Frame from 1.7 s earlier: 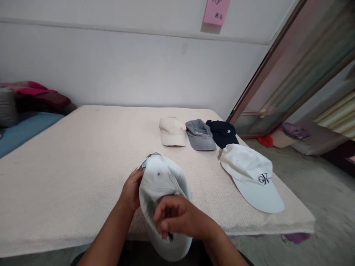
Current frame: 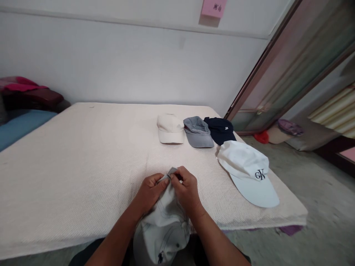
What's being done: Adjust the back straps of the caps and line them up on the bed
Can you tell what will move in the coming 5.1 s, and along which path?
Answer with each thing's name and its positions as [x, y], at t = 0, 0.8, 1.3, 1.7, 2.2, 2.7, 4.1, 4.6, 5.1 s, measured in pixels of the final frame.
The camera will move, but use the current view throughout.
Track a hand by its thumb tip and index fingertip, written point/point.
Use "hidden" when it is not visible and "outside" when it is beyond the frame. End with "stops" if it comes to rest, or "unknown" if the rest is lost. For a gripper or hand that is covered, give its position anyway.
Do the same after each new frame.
pale blue cap with small dark logo: [163, 224] [167, 224] [168, 219] [157, 212] [162, 203] [155, 208] [66, 155] [85, 160] [104, 164]
left hand: [169, 179]/[169, 186] [170, 182]/[173, 182] [162, 174]/[170, 173] [143, 164]/[152, 167] [137, 161]/[149, 160] [135, 180]/[143, 180] [54, 178]/[56, 172] unknown
right hand: [173, 175]/[175, 181] [178, 170]/[173, 175] [180, 170]/[179, 177] [180, 166]/[175, 173] [183, 166]/[179, 162] [179, 165]/[174, 164] [158, 168]/[156, 165] [149, 176]/[149, 174] [160, 174]/[161, 171]

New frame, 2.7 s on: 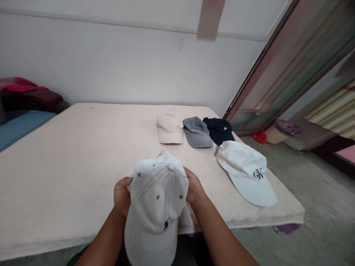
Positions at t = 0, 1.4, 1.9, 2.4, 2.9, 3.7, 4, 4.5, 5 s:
pale blue cap with small dark logo: [156, 207] [67, 156] [86, 160] [105, 165] stops
white cap with CK logo: [246, 171] [246, 171] [246, 171] [246, 171] [246, 171] [246, 171] [242, 167] [231, 168] [214, 172]
left hand: [135, 180]/[143, 179] [54, 179]/[56, 172] unknown
right hand: [178, 165]/[173, 164] [158, 168]/[156, 166] [149, 176]/[149, 174] [160, 174]/[161, 171] [240, 171]/[242, 169] unknown

